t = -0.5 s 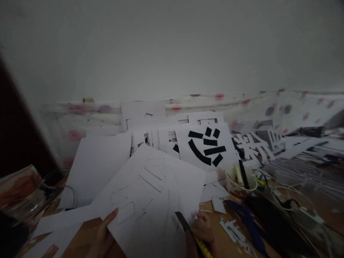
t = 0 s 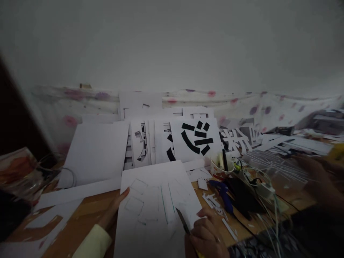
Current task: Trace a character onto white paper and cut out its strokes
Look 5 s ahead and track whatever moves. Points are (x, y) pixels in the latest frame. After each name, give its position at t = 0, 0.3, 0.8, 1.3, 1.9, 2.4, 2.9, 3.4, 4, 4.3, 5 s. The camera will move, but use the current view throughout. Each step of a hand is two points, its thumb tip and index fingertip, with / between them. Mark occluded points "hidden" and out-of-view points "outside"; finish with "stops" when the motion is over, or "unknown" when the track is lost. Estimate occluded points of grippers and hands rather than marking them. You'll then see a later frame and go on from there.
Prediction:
white paper sheet with traced character outlines: (156, 211) (158, 215) (162, 219) (166, 211) (169, 213) (165, 217) (160, 220) (160, 219) (160, 218) (159, 219) (157, 220)
yellow and black utility knife: (193, 244) outside (162, 204) (163, 210) (162, 210) (165, 203) (161, 202) (160, 206) (159, 205) (159, 207) (157, 207)
right hand: (192, 227)/(189, 244) (188, 227)/(187, 249) (149, 191)/(148, 193) (151, 191)/(149, 198) (149, 194)/(148, 197) (150, 194)/(150, 193) (144, 200)/(144, 201) (143, 207)/(142, 205) stops

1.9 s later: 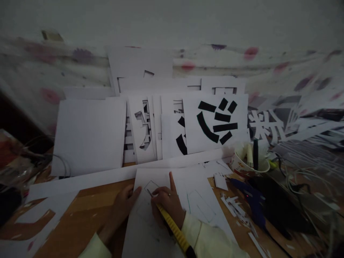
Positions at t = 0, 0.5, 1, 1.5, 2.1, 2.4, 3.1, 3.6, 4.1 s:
white paper sheet with traced character outlines: (178, 219) (173, 224) (167, 230) (167, 228) (167, 228) (166, 229) (164, 233) (162, 233) (163, 237)
yellow and black utility knife: (171, 224) (175, 214) (169, 215) (168, 221) (168, 220) (167, 221) (165, 224) (162, 223) (162, 224)
right hand: (154, 198)/(152, 203) (154, 198)/(154, 199) (146, 207)/(147, 209) (145, 214)/(144, 215) (145, 214)/(144, 216) stops

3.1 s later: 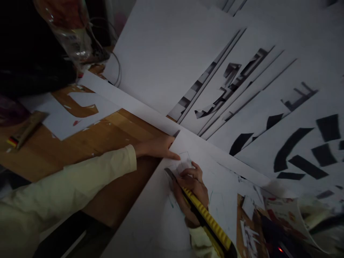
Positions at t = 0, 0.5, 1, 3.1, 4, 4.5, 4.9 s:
white paper sheet with traced character outlines: (183, 208) (181, 207) (178, 208) hidden hidden (176, 209) (175, 210)
yellow and black utility knife: (200, 212) (199, 209) (197, 210) (207, 235) (221, 225) (211, 204) (211, 204)
right hand: (176, 181)/(177, 185) (176, 180)/(178, 185) (176, 182)/(177, 185) (182, 202)/(183, 208) (195, 195)/(199, 199) (187, 176)/(189, 179) (185, 177)/(188, 179)

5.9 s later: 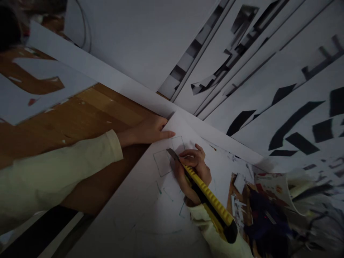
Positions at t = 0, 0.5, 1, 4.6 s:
yellow and black utility knife: (203, 191) (202, 194) (203, 199) (202, 193)

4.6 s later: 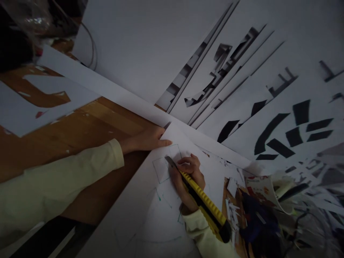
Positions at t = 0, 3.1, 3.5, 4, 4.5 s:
yellow and black utility knife: (198, 195) (204, 185) (206, 188) (211, 198) (211, 188)
right hand: (174, 168)/(177, 170) (173, 167)/(177, 169) (175, 170)/(178, 173) (176, 176)/(180, 178) (210, 181)/(207, 189)

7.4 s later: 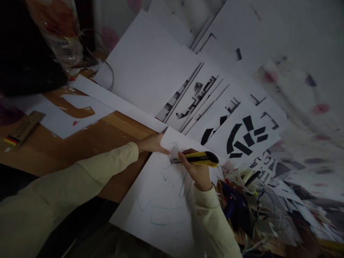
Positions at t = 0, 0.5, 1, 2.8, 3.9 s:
yellow and black utility knife: (196, 158) (211, 173) (206, 171) (190, 166) (189, 166)
right hand: (177, 152)/(180, 157) (195, 152)/(193, 163) (195, 154)/(187, 160) (169, 151)/(169, 154) (168, 152)/(167, 154)

